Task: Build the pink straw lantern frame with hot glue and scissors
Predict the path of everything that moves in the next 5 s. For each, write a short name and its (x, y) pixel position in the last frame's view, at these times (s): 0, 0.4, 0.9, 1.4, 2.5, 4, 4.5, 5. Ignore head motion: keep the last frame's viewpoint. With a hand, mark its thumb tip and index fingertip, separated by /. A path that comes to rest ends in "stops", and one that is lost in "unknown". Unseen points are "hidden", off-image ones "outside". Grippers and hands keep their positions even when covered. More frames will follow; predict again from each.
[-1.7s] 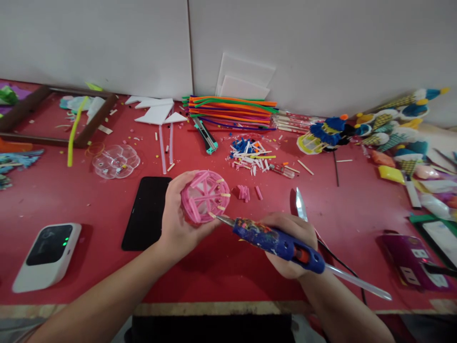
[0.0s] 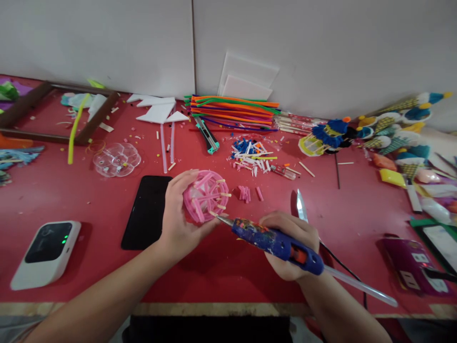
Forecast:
pink lantern frame: (206, 197) (207, 197) (206, 197) (206, 197) (205, 196) (202, 188) (197, 186) (200, 190)
left hand: (223, 216)/(198, 177) (224, 216)/(200, 178) (224, 216)/(198, 177) (223, 217)/(199, 177) (224, 216)/(197, 177) (219, 212)/(188, 178) (184, 184)/(192, 170) (220, 211)/(192, 173)

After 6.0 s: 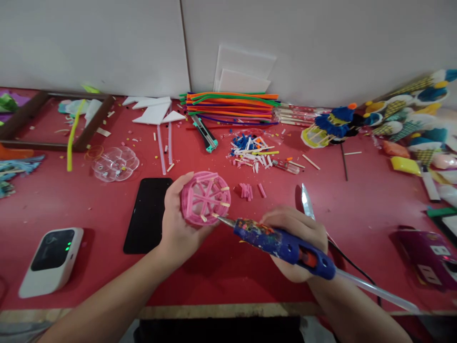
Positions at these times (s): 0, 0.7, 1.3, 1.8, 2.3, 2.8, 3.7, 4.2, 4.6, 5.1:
pink lantern frame: (206, 198) (206, 199) (206, 199) (206, 199) (214, 199) (221, 205) (231, 212) stops
blue hot glue gun: (280, 245) (281, 241) (281, 241) (283, 240) (315, 213) (343, 201) (343, 205) stops
short pink straw piece: (261, 190) (261, 190) (261, 190) (261, 190) (261, 190) (261, 190) (261, 185) (228, 218) (233, 226) (235, 228)
left hand: (224, 219)/(194, 177) (223, 217)/(195, 178) (224, 215)/(195, 177) (222, 217)/(194, 176) (229, 220)/(209, 182) (226, 235)/(211, 180) (233, 243)/(218, 178) (220, 224)/(222, 220) stops
right hand: (274, 243)/(265, 233) (273, 240)/(271, 235) (275, 241)/(271, 236) (274, 239)/(272, 234) (287, 215)/(292, 198) (354, 213)/(341, 197) (268, 185)/(264, 188) (245, 226)/(227, 218) (246, 229)/(239, 223) (249, 229)/(248, 231)

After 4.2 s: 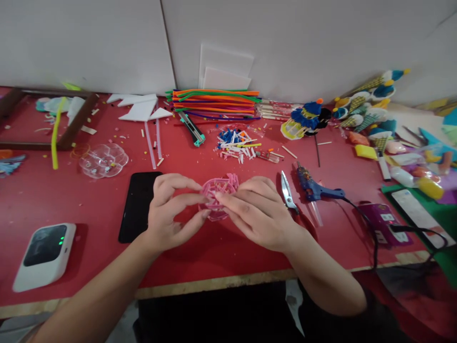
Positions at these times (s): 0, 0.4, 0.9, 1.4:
short pink straw piece: (214, 200) (219, 206) (221, 208) (222, 208)
right hand: (229, 206)/(212, 198) (230, 208)/(223, 202) (233, 209)/(232, 210) (234, 209)/(234, 208)

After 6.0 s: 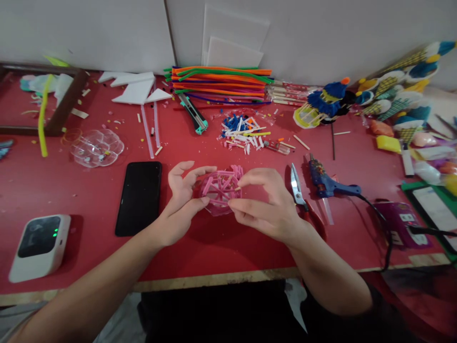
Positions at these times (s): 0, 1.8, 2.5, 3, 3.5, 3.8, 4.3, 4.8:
right hand: (235, 204)/(232, 207) (237, 210)/(231, 207) (236, 206)/(232, 207) (236, 205)/(233, 207) (238, 207)/(232, 206) (236, 213)/(230, 208) (236, 211)/(228, 209) (235, 216)/(223, 207)

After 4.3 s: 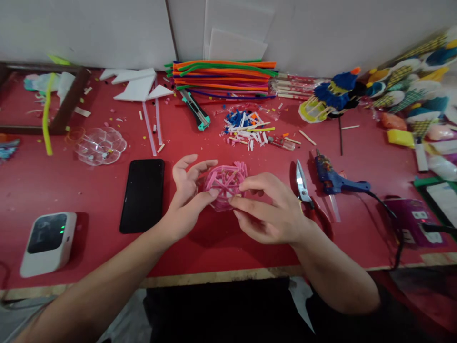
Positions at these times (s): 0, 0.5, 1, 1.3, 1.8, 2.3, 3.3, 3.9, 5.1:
pink lantern frame: (225, 187) (224, 188) (224, 187) (224, 187) (224, 187) (224, 185) (215, 189) (213, 186) (218, 190)
short pink straw piece: (223, 199) (219, 198) (216, 198) (216, 198) (215, 198) (218, 195) (202, 166) (193, 181) (222, 171)
left hand: (218, 192)/(197, 164) (228, 218)/(213, 167) (229, 213)/(213, 167) (230, 215)/(214, 168) (233, 218)/(209, 168) (230, 213)/(201, 170) (236, 231)/(209, 162) (227, 215)/(198, 163) (232, 220)/(218, 173)
right hand: (240, 209)/(231, 206) (239, 213)/(226, 204) (234, 215)/(220, 202) (232, 214)/(220, 202) (229, 213)/(221, 201) (228, 211)/(253, 148) (225, 213)/(230, 178) (236, 208)/(234, 185) (228, 211)/(224, 204)

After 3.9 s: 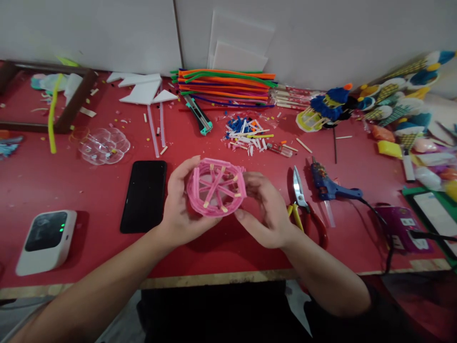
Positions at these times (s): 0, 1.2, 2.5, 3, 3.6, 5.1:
pink lantern frame: (216, 188) (221, 192) (206, 175) (205, 172) (202, 164) hidden
blue hot glue gun: (324, 183) (324, 183) (324, 183) (440, 151) (284, 197) (270, 211)
short pink straw piece: (196, 182) (224, 174) hidden hidden hidden hidden
left hand: (228, 217)/(203, 165) (233, 221)/(222, 175) (221, 192)/(202, 161) (208, 177)/(196, 160) (219, 190)/(186, 151) unknown
right hand: (236, 210)/(236, 187) (228, 213)/(226, 205) (334, 182)/(336, 172) (364, 165)/(368, 169) (260, 207)/(262, 206) (261, 210)/(258, 209)

